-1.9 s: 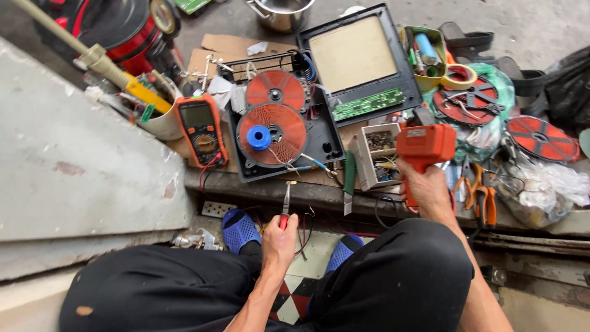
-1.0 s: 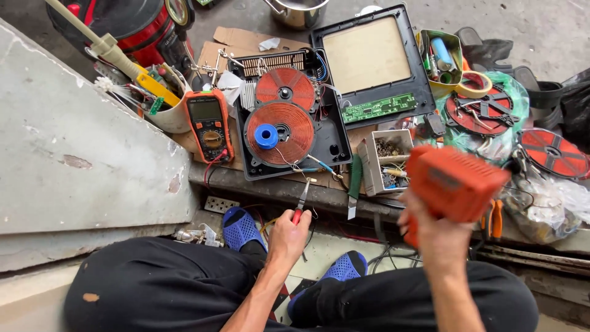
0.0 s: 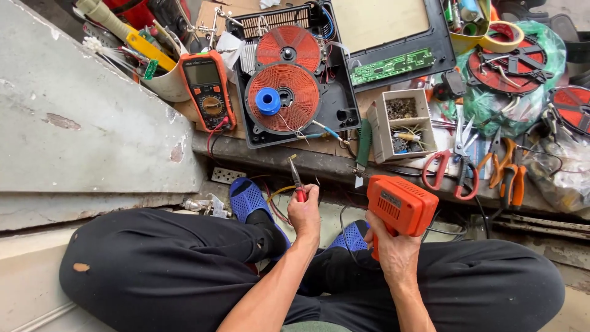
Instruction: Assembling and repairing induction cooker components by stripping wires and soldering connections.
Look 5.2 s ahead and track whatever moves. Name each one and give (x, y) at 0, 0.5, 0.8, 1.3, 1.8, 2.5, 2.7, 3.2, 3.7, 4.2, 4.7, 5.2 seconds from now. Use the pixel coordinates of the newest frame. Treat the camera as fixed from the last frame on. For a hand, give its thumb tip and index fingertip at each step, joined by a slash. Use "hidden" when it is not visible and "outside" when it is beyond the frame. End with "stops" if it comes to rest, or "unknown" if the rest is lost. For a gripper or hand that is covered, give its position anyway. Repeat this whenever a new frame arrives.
orange soldering gun: (400, 207) (402, 206) (411, 205) (419, 199) (400, 160) (394, 148) (399, 180) (395, 187) (395, 187) (394, 188) (391, 189) (386, 186)
red-handled needle-nose pliers: (299, 184) (300, 180) (308, 172) (330, 144) (322, 151) (305, 142) (306, 140) (308, 143) (309, 143) (309, 143) (308, 143) (304, 143)
small brass terminal connector: (292, 157) (293, 153) (309, 141) (344, 112) (331, 120) (315, 111) (314, 107) (320, 108) (321, 109) (320, 110) (318, 108) (311, 110)
left hand: (314, 188)/(316, 192) (320, 184)/(316, 183) (324, 178)/(323, 176) (344, 161)/(339, 157) (339, 172)/(336, 167) (323, 162)/(321, 161) (320, 156)/(320, 158) (321, 155)/(317, 161) stops
right hand: (370, 216)/(375, 208) (372, 216)/(379, 205) (380, 212)/(386, 201) (385, 205)/(386, 201) (356, 167)/(360, 166) (354, 157)/(356, 164) (364, 191)/(367, 189) (361, 198)/(365, 196) (361, 197)/(365, 193) (361, 199)/(365, 194) (358, 199)/(362, 197) (355, 198)/(357, 196)

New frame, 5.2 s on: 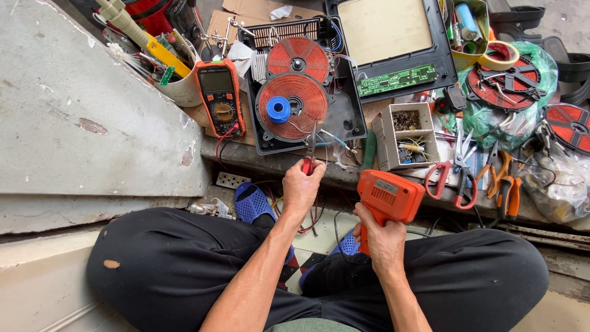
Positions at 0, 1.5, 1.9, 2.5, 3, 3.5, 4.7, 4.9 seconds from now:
red-handled needle-nose pliers: (310, 154) (319, 185) stops
small brass terminal connector: (318, 123) (334, 162) stops
left hand: (322, 167)/(321, 173) (323, 192)/(314, 209) (323, 192)/(313, 209) (321, 192)/(314, 210) (321, 191)/(314, 208) (321, 191)/(313, 208) (325, 192)/(318, 206) (324, 192)/(318, 206)

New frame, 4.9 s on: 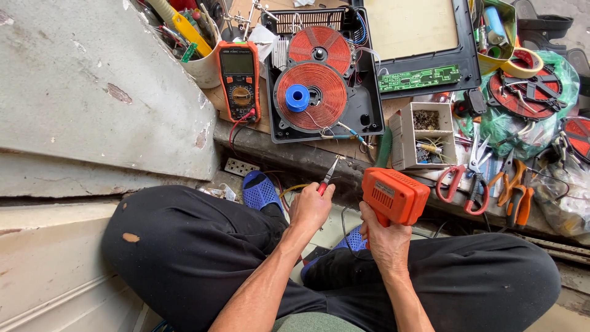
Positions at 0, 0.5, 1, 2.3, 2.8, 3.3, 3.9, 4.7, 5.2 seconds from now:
orange soldering gun: (394, 196) (394, 196) (394, 195) (397, 196) (394, 194) (391, 194) (393, 194) (395, 203) (401, 209)
red-handled needle-nose pliers: (326, 180) (327, 180) (327, 179) (326, 180) (327, 179) (326, 180) (327, 180) (310, 196) (314, 178)
small brass terminal connector: (342, 157) (341, 157) (342, 156) (342, 157) (341, 156) (341, 157) (341, 157) (320, 172) (321, 151)
left hand: (334, 188)/(326, 203) (335, 189)/(326, 202) (334, 188)/(326, 203) (334, 187)/(326, 201) (334, 188)/(326, 202) (334, 188)/(326, 202) (334, 188)/(326, 202) (313, 206)/(308, 218) (325, 188)/(323, 187)
right hand: (363, 204)/(366, 213) (363, 203)/(365, 211) (363, 202)/(365, 211) (365, 202)/(366, 213) (362, 200)/(364, 211) (360, 201)/(362, 213) (363, 203)/(364, 212) (366, 213)/(367, 213) (373, 216)/(371, 218)

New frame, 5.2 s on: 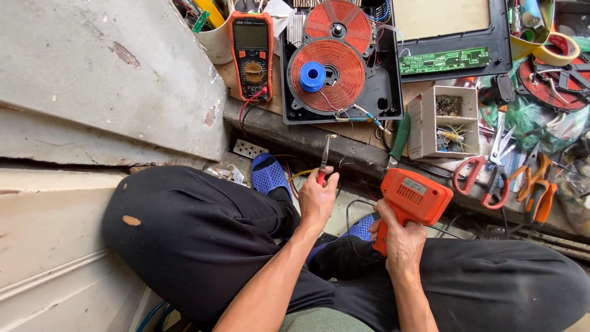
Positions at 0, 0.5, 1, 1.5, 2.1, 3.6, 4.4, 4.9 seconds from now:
orange soldering gun: (414, 198) (416, 197) (423, 199) (432, 198) (426, 194) (421, 192) (432, 195) (420, 216)
red-handled needle-nose pliers: (324, 164) (332, 151) (337, 157) (350, 149) (346, 141) (347, 138) (346, 141) (326, 159)
small brass terminal connector: (332, 136) (344, 125) (350, 132) (368, 123) (357, 110) (358, 107) (358, 111) (339, 129)
left hand: (335, 175)/(332, 174) (341, 161)/(338, 165) (346, 170)/(345, 168) (360, 162)/(361, 159) (363, 157)/(360, 157) (363, 154)/(359, 155) (365, 155)/(358, 155) (342, 167)/(333, 180)
right hand: (383, 205)/(381, 207) (385, 203)/(381, 205) (391, 204)/(388, 202) (400, 201)/(399, 196) (395, 196)/(394, 197) (391, 197)/(391, 197) (397, 199)/(398, 196) (395, 208)/(412, 200)

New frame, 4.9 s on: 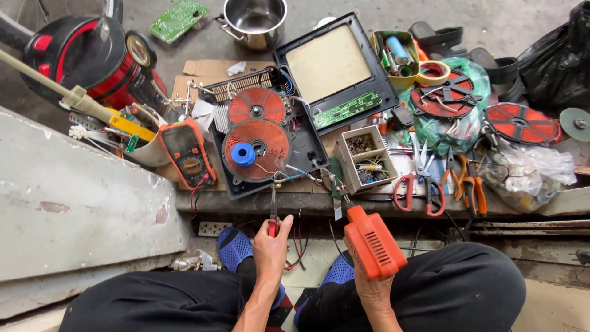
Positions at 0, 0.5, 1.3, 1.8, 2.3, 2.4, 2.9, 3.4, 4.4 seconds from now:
orange soldering gun: (373, 243) (396, 196) (398, 159) (384, 196) (351, 209) stops
red-handled needle-nose pliers: (274, 216) (278, 218) (283, 215) (281, 205) (285, 208) stops
small brass terminal connector: (277, 185) (283, 188) (289, 187) (290, 179) (295, 183) stops
right hand: (351, 241)/(361, 230) (363, 205)/(398, 177) (374, 174)/(380, 179) (355, 209)/(362, 197) (327, 223)/(330, 220) stops

